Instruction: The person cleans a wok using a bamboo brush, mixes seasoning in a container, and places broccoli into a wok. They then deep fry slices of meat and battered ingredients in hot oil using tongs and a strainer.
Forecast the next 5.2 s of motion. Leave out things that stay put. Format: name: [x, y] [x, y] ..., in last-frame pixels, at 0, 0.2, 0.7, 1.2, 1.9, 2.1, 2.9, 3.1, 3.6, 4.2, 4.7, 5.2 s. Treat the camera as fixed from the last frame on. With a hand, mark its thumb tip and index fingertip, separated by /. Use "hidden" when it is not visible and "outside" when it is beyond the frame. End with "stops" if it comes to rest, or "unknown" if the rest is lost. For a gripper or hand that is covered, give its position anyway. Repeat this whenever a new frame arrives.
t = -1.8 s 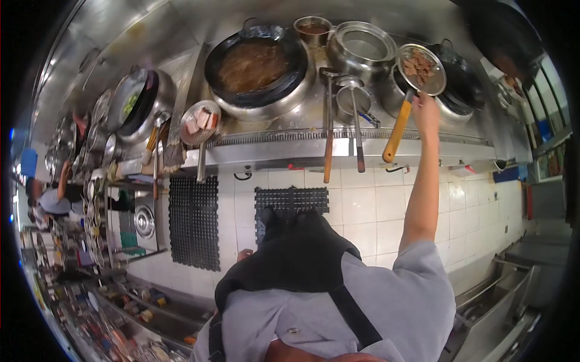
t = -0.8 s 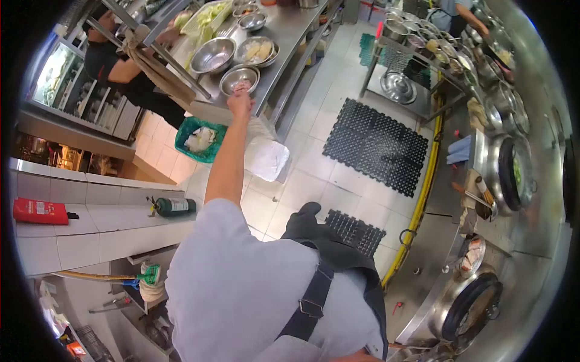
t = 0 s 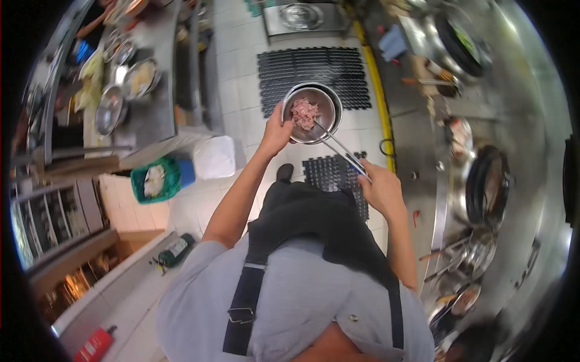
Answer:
stacked steel bowls: [312, 113] [390, 136] [474, 201] [489, 189] [496, 187] [498, 189] [499, 196] [498, 198] [503, 197] [502, 199] [494, 189] [492, 189]
metal tongs with blue grip: [343, 150] [422, 181] [483, 232] [490, 220] [501, 220] [507, 220] [504, 230] [505, 232] [512, 231] [513, 231] [500, 231] [499, 235]
left hand: [289, 123]/[287, 101] [357, 134]/[359, 113] [450, 188]/[454, 174] [473, 181]/[475, 170] [479, 180]/[481, 172] [483, 182]/[485, 174] [484, 190]/[485, 181] [483, 191]/[486, 181] [488, 191]/[491, 182] [490, 192]/[492, 186] [483, 184]/[481, 174] [477, 179]/[476, 171]
right hand: [366, 177]/[367, 163] [423, 206]/[425, 193] [467, 254]/[472, 244] [474, 241]/[479, 234] [483, 243]/[487, 238] [486, 244]/[490, 239] [486, 248]/[491, 244] [487, 251]/[490, 246] [493, 249]/[496, 246] [494, 249]/[497, 246] [486, 244]/[488, 243] [486, 248]/[489, 246]

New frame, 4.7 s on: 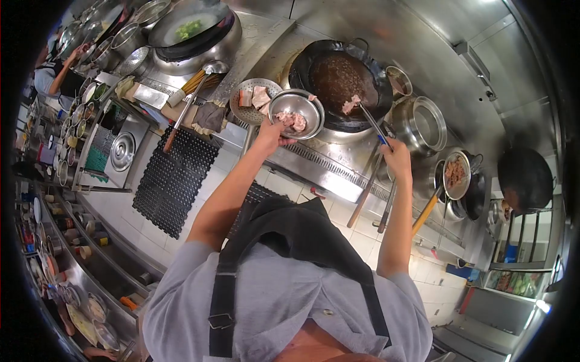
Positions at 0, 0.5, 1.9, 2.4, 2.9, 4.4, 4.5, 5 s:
stacked steel bowls: [296, 115] [289, 123] [308, 113] [294, 121] [282, 130] [297, 121] stops
metal tongs with blue grip: [373, 124] [380, 126] [365, 123] [372, 126] [383, 118] [373, 123] [353, 140] [327, 150]
left hand: [291, 122]/[284, 113] [277, 130]/[275, 121] [297, 121]/[293, 107] [283, 130]/[280, 117] [272, 138]/[269, 128] [284, 130]/[279, 111] [283, 130]/[277, 109] [281, 131]/[275, 106]
right hand: [385, 146]/[389, 138] [392, 146]/[396, 137] [383, 157]/[385, 143] [381, 150]/[385, 142] [392, 139]/[396, 135] [382, 151]/[385, 140] [368, 164]/[370, 151] [347, 173]/[347, 160]

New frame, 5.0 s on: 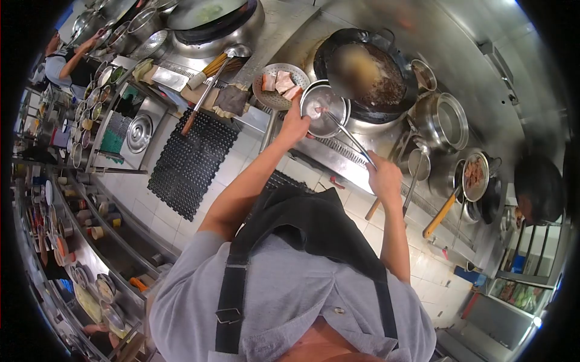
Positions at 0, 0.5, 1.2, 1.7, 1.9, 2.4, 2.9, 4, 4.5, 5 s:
stacked steel bowls: [324, 110] [325, 107] [296, 139] [272, 166] [277, 170] [257, 212] [166, 264] hidden hidden hidden
metal tongs with blue grip: [351, 139] [365, 142] [388, 120] [426, 169] [425, 173] [422, 184] stops
left hand: [306, 117]/[301, 92] [306, 116]/[300, 93] [279, 148]/[279, 132] [255, 179]/[259, 162] [261, 187]/[264, 170] [249, 231]/[244, 214] [173, 278]/[172, 272] [184, 265]/[187, 264] [198, 262]/[200, 259] [196, 242]/[196, 233]
right hand: [371, 165]/[372, 151] [375, 164]/[378, 149] [395, 145]/[401, 139] [434, 187]/[437, 187] [414, 176]/[416, 176] [331, 202]/[337, 187] [308, 202]/[308, 194] [282, 219]/[282, 217] [382, 183]/[391, 178] [456, 225]/[458, 226]

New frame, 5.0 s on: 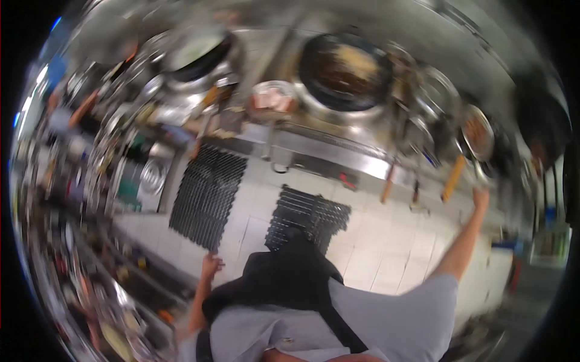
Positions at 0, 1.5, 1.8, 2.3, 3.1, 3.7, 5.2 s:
mesh strainer with metal handle: [478, 135] outside [120, 358] [184, 173] [479, 134] stops
wok spatula with wooden handle: [395, 156] [395, 156] [395, 156] [395, 156] [395, 156] [405, 144] [388, 97]
left hand: [218, 261]/[217, 253] [274, 349]/[274, 349] [262, 346]/[262, 344] [229, 319]/[230, 316] [262, 256]/[260, 249] [255, 231]/[255, 226] [271, 221]/[272, 215]
right hand: [474, 184]/[477, 186] [146, 343]/[139, 342] [142, 341]/[135, 338] [256, 270]/[250, 253] [469, 175]/[471, 177] [395, 170]/[398, 166] [394, 129]/[393, 133]

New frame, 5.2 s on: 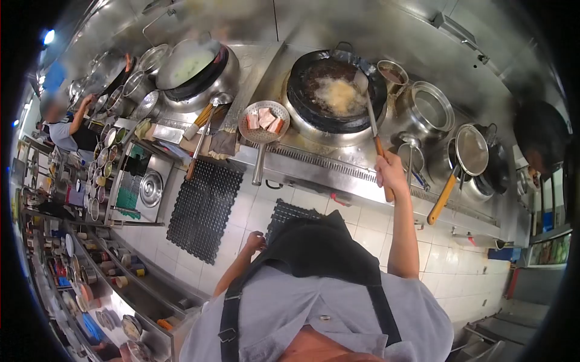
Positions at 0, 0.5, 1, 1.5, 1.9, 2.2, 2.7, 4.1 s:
wok spatula with wooden handle: [373, 127] [364, 138] [354, 128] [339, 111] [350, 122] [350, 119] [367, 123] [352, 108]
left hand: [263, 239]/[264, 233] [259, 250]/[259, 248] [260, 245]/[261, 243] [266, 249]/[267, 251] [273, 252]/[274, 253] [263, 245]/[264, 246] [260, 236]/[261, 236] [275, 249]/[275, 250]
right hand: [379, 157]/[378, 161] [385, 165]/[374, 162] [375, 162]/[376, 168] [357, 140]/[356, 143] [369, 157]/[363, 147] [372, 153]/[367, 148] [382, 162]/[376, 159] [365, 122]/[358, 123]

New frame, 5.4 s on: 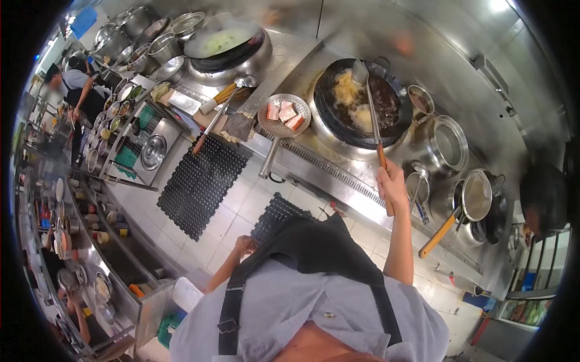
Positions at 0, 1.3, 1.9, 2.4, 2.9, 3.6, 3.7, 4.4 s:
mesh strainer with metal handle: [477, 196] [477, 196] [423, 107] [365, 95] [381, 84] [475, 198] [473, 202] hidden
wok spatula with wooden handle: [375, 129] [393, 196] [393, 196] [393, 196] [393, 196] [393, 196] [393, 196] hidden
left hand: [253, 239]/[254, 241] [297, 235]/[297, 226] [335, 232]/[342, 219] [303, 230]/[304, 226] [243, 240]/[244, 240] [235, 278]/[234, 274] [226, 288]/[227, 290] [125, 318]/[126, 316]
right hand: [380, 168]/[377, 167] [456, 234]/[462, 232] [437, 176]/[436, 164] [380, 129]/[380, 130] [385, 143]/[383, 141] [458, 235]/[457, 230] [461, 235]/[459, 232] [261, 257]/[264, 250]

